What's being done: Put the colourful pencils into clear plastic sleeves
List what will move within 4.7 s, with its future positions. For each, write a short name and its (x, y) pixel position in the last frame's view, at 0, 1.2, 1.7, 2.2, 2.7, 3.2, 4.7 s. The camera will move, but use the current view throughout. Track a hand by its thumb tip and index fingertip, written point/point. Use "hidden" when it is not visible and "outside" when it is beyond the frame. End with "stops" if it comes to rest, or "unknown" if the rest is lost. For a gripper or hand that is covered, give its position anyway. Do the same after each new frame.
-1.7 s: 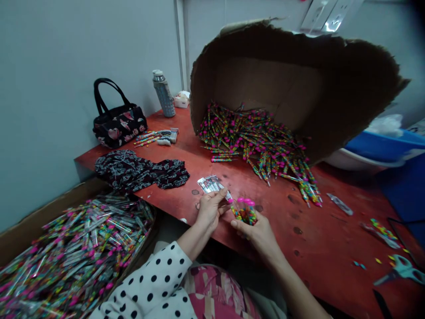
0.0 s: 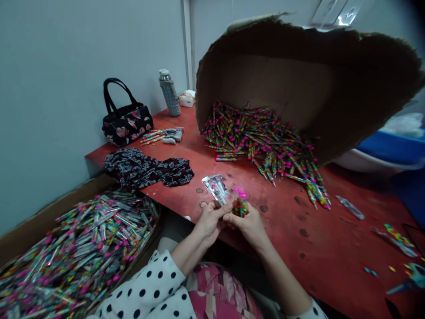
bunch of colourful pencils: (240, 205) (257, 195) (249, 185) (248, 177) (244, 174) (240, 173) (250, 220)
left hand: (231, 203)/(229, 205) (226, 187)/(225, 188) (227, 187)/(227, 188) (229, 193)/(229, 183) (226, 191)/(226, 189) (223, 192)/(225, 196) (226, 186)/(226, 189)
right hand: (224, 216)/(231, 210) (242, 198)/(245, 200) (237, 186)/(237, 191) (232, 183)/(236, 183) (230, 180)/(235, 179) (227, 179)/(232, 179) (237, 220)/(236, 216)

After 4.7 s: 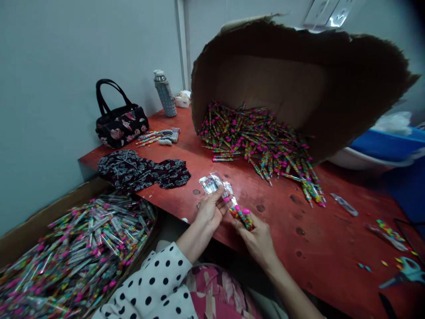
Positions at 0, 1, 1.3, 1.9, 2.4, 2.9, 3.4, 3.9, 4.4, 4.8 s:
bunch of colourful pencils: (247, 221) (245, 208) (251, 193) (240, 178) (244, 178) (249, 217) (246, 217) (248, 216) (250, 216) (252, 219)
pink-capped colourful pencil: (234, 213) (223, 199) hidden hidden hidden hidden hidden hidden hidden hidden
clear plastic sleeve: (230, 192) (230, 192) (230, 192) (227, 190) (229, 197) (223, 187) (225, 188) (227, 188) (228, 189) (228, 193)
left hand: (223, 187)/(223, 190) (223, 199)/(224, 202) (144, 205)/(167, 194) (229, 196)/(230, 195) (231, 198)/(230, 205) (228, 188)/(226, 192) (231, 190)/(230, 194) (232, 191)/(231, 196) (236, 197)/(233, 200) (232, 195)/(231, 198)
right hand: (235, 221)/(233, 216) (231, 212)/(234, 209) (240, 195)/(241, 194) (229, 184)/(232, 181) (233, 185)/(236, 181) (237, 215)/(234, 214) (233, 216)/(233, 224) (235, 216)/(234, 224) (236, 215)/(232, 220) (238, 217)/(236, 224)

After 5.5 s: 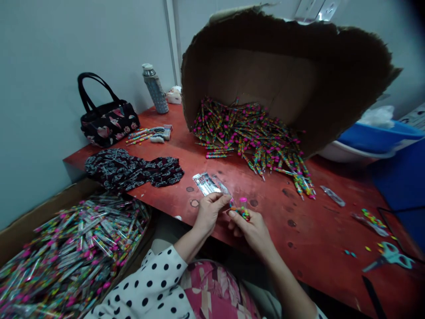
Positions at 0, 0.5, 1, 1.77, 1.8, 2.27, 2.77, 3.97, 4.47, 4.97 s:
bunch of colourful pencils: (245, 213) (245, 216) (240, 205) hidden hidden hidden hidden hidden hidden hidden
clear plastic sleeve: (222, 188) (210, 181) (214, 189) hidden hidden hidden hidden hidden hidden hidden
pink-capped colourful pencil: (237, 211) (224, 206) (218, 195) hidden hidden hidden hidden hidden hidden hidden
clear plastic sleeve: hidden hidden hidden hidden hidden (226, 193) (215, 190) (212, 184) (212, 188) hidden
pink-capped colourful pencil: hidden hidden hidden (243, 194) (244, 194) (242, 176) hidden (226, 206) (214, 192) hidden
left hand: (230, 198)/(229, 202) (221, 189)/(221, 192) (221, 199)/(221, 204) (218, 188)/(218, 189) (218, 188)/(218, 188) (224, 195)/(225, 190) (219, 186)/(217, 191) (223, 191)/(221, 192) (221, 197)/(220, 200) (123, 206)/(145, 201)
right hand: (231, 213)/(230, 221) (230, 214)/(229, 214) (224, 207)/(226, 211) (232, 193)/(234, 203) (233, 190)/(235, 201) (227, 182)/(231, 178) unknown

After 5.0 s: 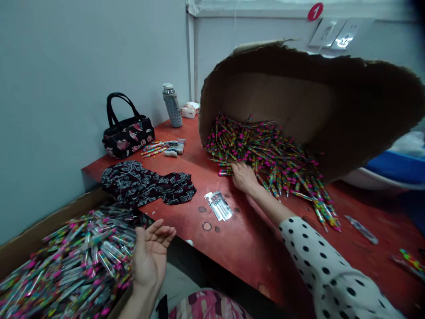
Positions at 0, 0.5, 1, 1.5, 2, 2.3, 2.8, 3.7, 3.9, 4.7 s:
bunch of colourful pencils: (229, 172) (230, 175) (255, 189) (252, 193) (250, 197) (251, 191) (259, 220) (266, 234) (264, 240) (261, 235)
clear plastic sleeve: hidden hidden hidden hidden hidden (238, 213) (230, 206) (242, 212) (233, 216) hidden
pink-capped colourful pencil: hidden hidden hidden hidden hidden hidden (249, 216) (250, 235) (243, 235) hidden
left hand: (139, 228)/(159, 222) (169, 222)/(181, 222) (229, 209)/(226, 200) (228, 204)/(226, 203) (235, 212)/(239, 206) (236, 213)/(236, 206) (233, 208)/(232, 210) (255, 226)/(252, 228) (243, 223)/(241, 222) (232, 215)/(229, 203)
right hand: (236, 175)/(232, 165) (236, 177)/(233, 174) (248, 197)/(250, 192) (245, 207)/(247, 207) (241, 205)/(244, 207) (242, 202)/(246, 202) (249, 227)/(250, 226) (250, 242)/(253, 243) (246, 247)/(248, 244) (246, 240)/(249, 237)

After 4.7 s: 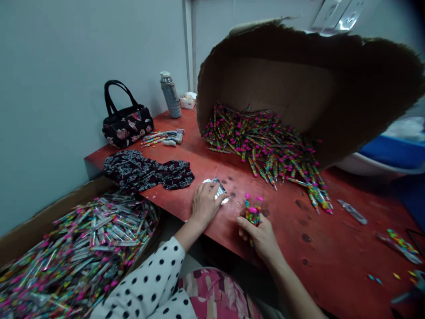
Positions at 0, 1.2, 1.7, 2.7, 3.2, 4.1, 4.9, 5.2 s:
bunch of colourful pencils: (252, 213) (256, 219) (256, 225) (253, 215) (258, 216) (248, 184) (244, 225) (253, 196)
pink-capped colourful pencil: hidden (240, 212) (241, 216) (219, 200) hidden hidden hidden hidden
left hand: (227, 197)/(224, 187) (229, 191)/(227, 196) (236, 191)/(234, 196) (220, 203)/(219, 205) (230, 195)/(227, 186) (228, 198)/(229, 203) (227, 190)/(226, 193) (234, 197)/(230, 200)
right hand: (238, 217)/(242, 216) (243, 219)/(239, 211) (242, 225)/(242, 216) (237, 216)/(237, 214) (244, 214)/(242, 213) (234, 187)/(238, 188) (232, 224)/(233, 235) (240, 199)/(243, 196)

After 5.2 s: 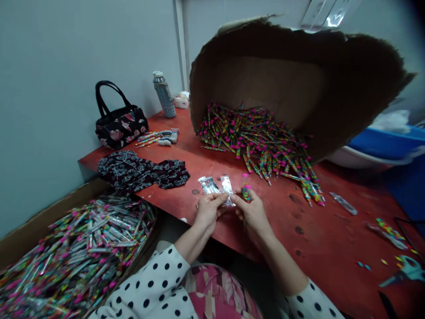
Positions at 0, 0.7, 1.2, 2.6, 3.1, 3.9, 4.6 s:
bunch of colourful pencils: (246, 191) (237, 218) (240, 228) (240, 227) (241, 233) (242, 230) (247, 231)
clear plastic sleeve: (226, 193) (217, 192) (222, 195) (222, 195) (225, 195) (226, 195) (221, 194)
pink-capped colourful pencil: (229, 214) (228, 212) (232, 211) (230, 210) (231, 212) (233, 217) (235, 220)
left hand: (228, 193)/(224, 197) (216, 186)/(216, 189) (224, 192)/(221, 195) unknown
right hand: (234, 195)/(237, 193) (226, 214)/(227, 227) (227, 214)/(222, 219) (227, 212)/(224, 224) (229, 214)/(223, 225) (232, 221)/(227, 228) (235, 225)/(233, 235)

